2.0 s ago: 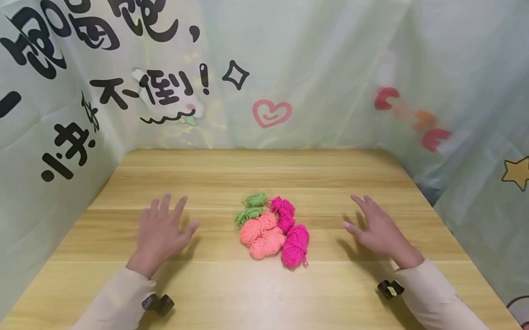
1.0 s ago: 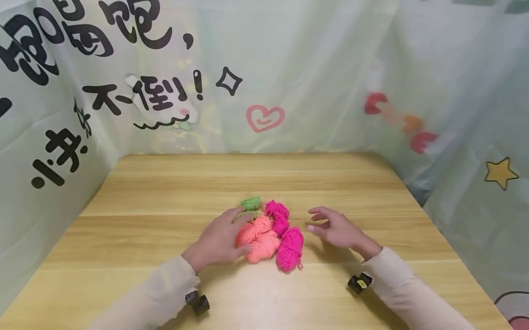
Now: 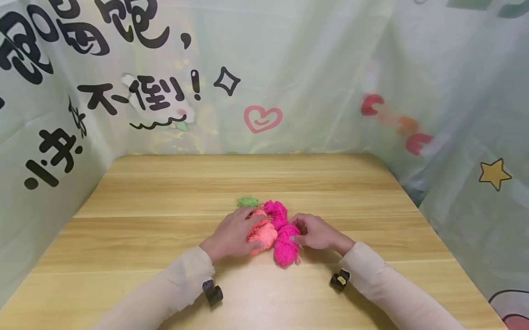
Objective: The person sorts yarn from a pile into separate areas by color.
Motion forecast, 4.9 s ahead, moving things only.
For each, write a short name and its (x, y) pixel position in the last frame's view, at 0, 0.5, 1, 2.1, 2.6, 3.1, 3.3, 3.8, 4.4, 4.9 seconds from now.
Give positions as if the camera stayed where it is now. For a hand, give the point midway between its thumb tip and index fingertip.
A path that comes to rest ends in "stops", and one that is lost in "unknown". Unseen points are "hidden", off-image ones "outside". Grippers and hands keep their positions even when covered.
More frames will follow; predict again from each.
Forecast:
large magenta yarn skein: (287, 246) (287, 239) (289, 237) (298, 225) (304, 219) (308, 215) (310, 214) (314, 209) (320, 204) (322, 201)
left hand: (269, 233) (266, 228) (267, 224) (270, 216) (272, 216) (276, 214) (278, 214) (284, 209) (288, 200) (294, 212)
right hand: (294, 235) (296, 229) (298, 227) (305, 214) (309, 208) (314, 204) (315, 202) (319, 198) (325, 193) (328, 190)

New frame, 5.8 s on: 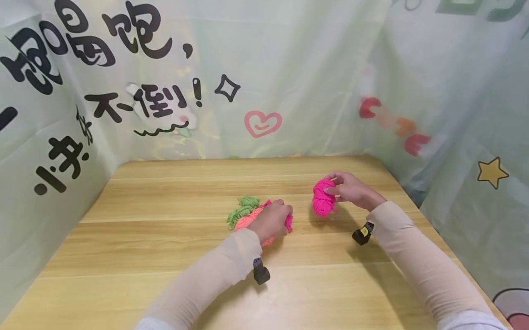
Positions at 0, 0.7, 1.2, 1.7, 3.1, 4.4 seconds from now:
large magenta yarn skein: (324, 198) (325, 197) (327, 195) (329, 192) (338, 189) (337, 191)
tiny magenta yarn bundle: (288, 221) (288, 218) (289, 215) (295, 214) (304, 207) (309, 200)
left hand: (291, 229) (293, 225) (296, 220) (302, 216) (313, 202) (317, 194)
right hand: (329, 189) (330, 187) (332, 185) (334, 182) (343, 180) (345, 181)

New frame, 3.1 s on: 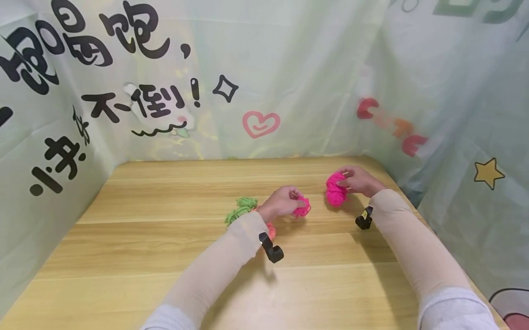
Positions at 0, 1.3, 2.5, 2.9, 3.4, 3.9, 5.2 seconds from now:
tiny magenta yarn bundle: (302, 207) (307, 201) (316, 199) (318, 198) (321, 191) (319, 187) (320, 192)
left hand: (311, 203) (315, 194) (322, 193) (323, 193) (327, 189) (325, 188) (302, 172)
right hand: (341, 181) (343, 182) (346, 176) (345, 177) (347, 177) (347, 177) (351, 169)

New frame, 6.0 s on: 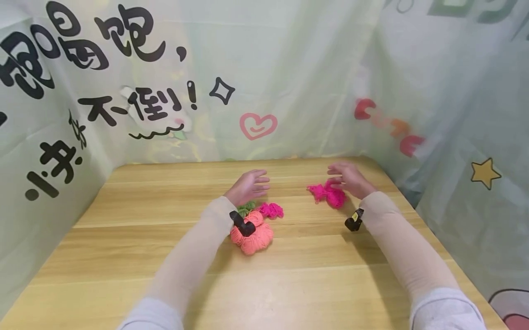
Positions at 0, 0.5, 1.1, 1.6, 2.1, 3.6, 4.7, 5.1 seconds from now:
left hand: (269, 171) (262, 175) (255, 183) (250, 191) (244, 192) (246, 213) (247, 220) (247, 221)
right hand: (336, 167) (327, 167) (315, 173) (304, 177) (297, 183) (272, 204) (268, 214) (270, 214)

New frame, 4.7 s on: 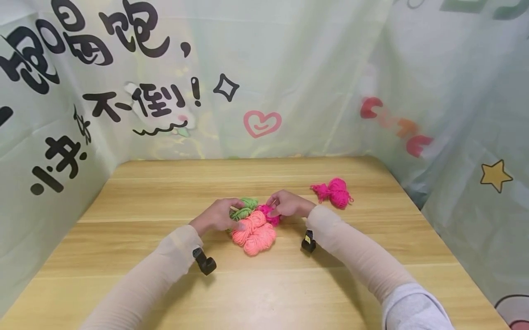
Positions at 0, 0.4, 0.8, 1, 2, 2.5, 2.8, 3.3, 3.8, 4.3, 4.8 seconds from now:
small loose magenta yarn bundle: (269, 214) (271, 215) (272, 211) (273, 211) (281, 202) (286, 199) (289, 198) (293, 196) (298, 194) (302, 192) (306, 190)
right hand: (271, 213) (272, 213) (276, 209) (275, 208) (284, 198) (288, 195) (291, 194) (296, 193) (302, 191) (305, 190) (309, 188)

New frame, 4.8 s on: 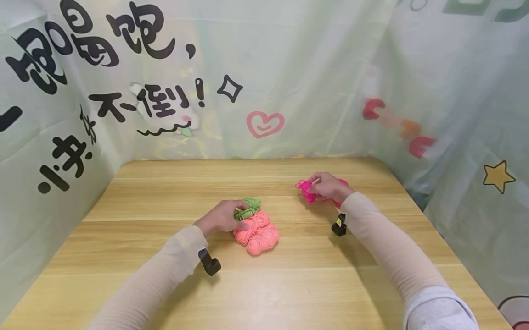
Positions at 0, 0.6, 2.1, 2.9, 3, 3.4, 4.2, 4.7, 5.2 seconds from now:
small loose magenta yarn bundle: (308, 191) (313, 187) (320, 192) stops
right hand: (312, 188) (316, 184) (324, 191) (325, 189) (325, 186) (323, 181) (313, 187) (305, 203) (292, 222)

